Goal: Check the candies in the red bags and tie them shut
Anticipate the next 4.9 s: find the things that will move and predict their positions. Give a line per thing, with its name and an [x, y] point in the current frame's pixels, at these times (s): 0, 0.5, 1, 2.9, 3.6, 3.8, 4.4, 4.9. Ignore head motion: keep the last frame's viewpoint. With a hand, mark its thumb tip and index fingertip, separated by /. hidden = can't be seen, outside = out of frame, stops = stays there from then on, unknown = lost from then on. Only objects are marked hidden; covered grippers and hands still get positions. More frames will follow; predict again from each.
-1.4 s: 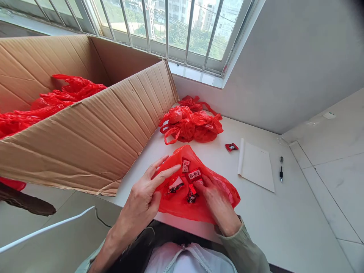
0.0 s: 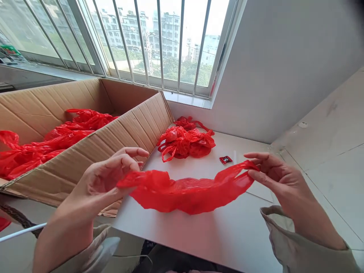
red plastic bag of candies: [188, 193] [183, 200] [191, 188] [195, 201] [195, 206] [195, 209] [194, 209] [192, 198]
right hand: [252, 172]/[247, 155] [207, 228]/[213, 183] [212, 173]/[209, 172] [204, 178]/[199, 173] [206, 200]/[201, 194] [201, 184]/[188, 180] [203, 184]/[194, 184] [226, 185]/[215, 185]

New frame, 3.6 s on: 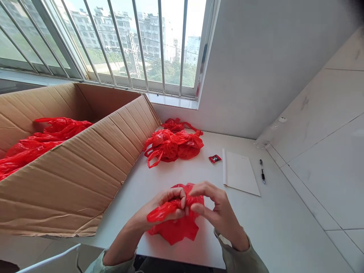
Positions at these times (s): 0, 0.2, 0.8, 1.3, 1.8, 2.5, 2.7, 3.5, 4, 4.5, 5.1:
red plastic bag of candies: [179, 215] [179, 218] [179, 218] [178, 206] [177, 205] [177, 209] [176, 209] [172, 209] [176, 219] [178, 216] [181, 221]
left hand: [186, 216]/[183, 211] [182, 209]/[180, 213] [174, 199]/[175, 206] [146, 203]/[146, 210] [141, 204]/[141, 216] [153, 194]/[159, 216] [153, 191]/[151, 212] [177, 204]/[181, 206] [178, 201]/[176, 210] [178, 211]/[169, 211] [177, 211]/[183, 213]
right hand: [189, 207]/[185, 202] [184, 191]/[171, 188] [189, 190]/[179, 190] [213, 187]/[202, 188] [211, 185]/[202, 187] [195, 189]/[197, 198] [192, 190]/[197, 198] [169, 222]/[164, 219] [183, 195]/[185, 200] [189, 235]/[195, 249] [178, 204]/[171, 204]

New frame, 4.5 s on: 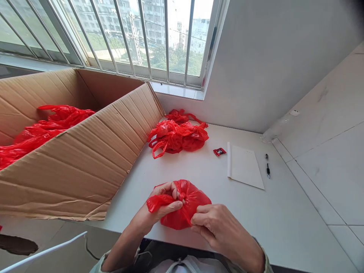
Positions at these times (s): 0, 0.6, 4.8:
red plastic bag of candies: [183, 205] [186, 210] [101, 105]
red plastic bag of candies: [192, 136] [192, 136] [207, 139]
left hand: [184, 201]/[175, 201] [183, 200]/[189, 202] unknown
right hand: [195, 224]/[200, 236] [184, 194]/[176, 193] [213, 144]/[212, 139]

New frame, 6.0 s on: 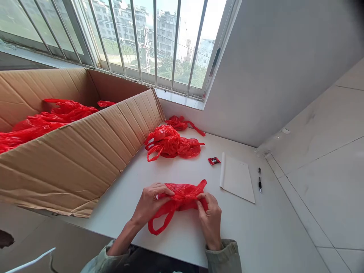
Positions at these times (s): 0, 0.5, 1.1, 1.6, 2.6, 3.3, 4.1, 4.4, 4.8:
red plastic bag of candies: [182, 198] [183, 200] [175, 201] [172, 203] [181, 199] [179, 204] [184, 208] [179, 208] [177, 213]
left hand: [171, 195]/[174, 197] [177, 207]/[186, 203] [170, 195]/[172, 197] [162, 200]/[163, 200] [172, 209]/[181, 200] [157, 227]/[166, 198] [153, 229]/[159, 240] [136, 232]/[134, 246] outside/[159, 243]
right hand: [199, 200]/[197, 200] [188, 212]/[185, 202] [187, 201]/[187, 194] [196, 204]/[194, 204] [188, 199]/[184, 193] [208, 194]/[211, 201] [210, 229]/[196, 235] [195, 218]/[193, 194] [180, 235]/[184, 203]

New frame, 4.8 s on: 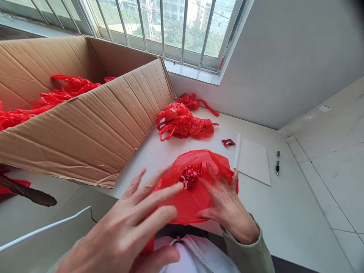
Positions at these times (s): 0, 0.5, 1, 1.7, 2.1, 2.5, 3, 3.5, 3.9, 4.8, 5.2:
red plastic bag of candies: [192, 188] [192, 184] [193, 181] [186, 182] [191, 185] [186, 183] [191, 183] [189, 181] [191, 181] [188, 179] [190, 183]
dark red candy with round label: [184, 182] [184, 182] [184, 182] [184, 182] [184, 182] [182, 181] [213, 174] [192, 186] [181, 185] [178, 187] [178, 187]
left hand: [172, 240]/[178, 214] [175, 203]/[164, 204] [167, 195]/[170, 190] [170, 184]/[176, 176] [173, 184]/[172, 183] [171, 180]/[170, 183] [176, 179]/[175, 182] [168, 184]/[177, 171] [180, 184]/[185, 179] [170, 171]/[182, 168] [173, 184]/[180, 178]
right hand: [194, 207]/[197, 180] [209, 198]/[211, 177] unknown

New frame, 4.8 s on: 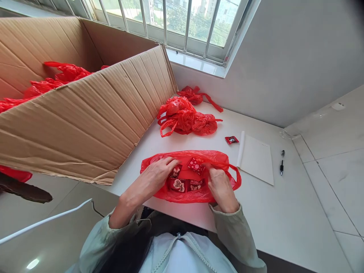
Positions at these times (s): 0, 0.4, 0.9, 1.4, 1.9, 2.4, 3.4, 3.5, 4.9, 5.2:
red and black wrapped candy: [231, 140] [231, 140] [231, 140] [231, 140] [230, 138] [244, 137] [190, 180] [189, 181] hidden hidden
dark red wrapped candy: [196, 185] [196, 185] [194, 186] [221, 178] [211, 138] stops
dark red candy with round label: [178, 185] [178, 185] [178, 185] [178, 185] [178, 185] [178, 185] [178, 185] [178, 185] [188, 188] [184, 186]
left hand: [171, 169]/[183, 166] [174, 182]/[181, 176] [169, 175]/[175, 168] [177, 175]/[180, 175] [173, 176]/[178, 174] [175, 171]/[181, 172] [175, 177]/[177, 184] [173, 177]/[176, 185] [153, 180]/[167, 162] [152, 179]/[168, 161]
right hand: [214, 177]/[202, 165] [209, 186]/[202, 172] [204, 190]/[201, 183] [224, 183]/[224, 174] [232, 135]/[230, 130] [241, 148]/[242, 140] [202, 178]/[191, 165] [203, 179]/[192, 167] [190, 190]/[186, 183] [191, 188]/[182, 181]

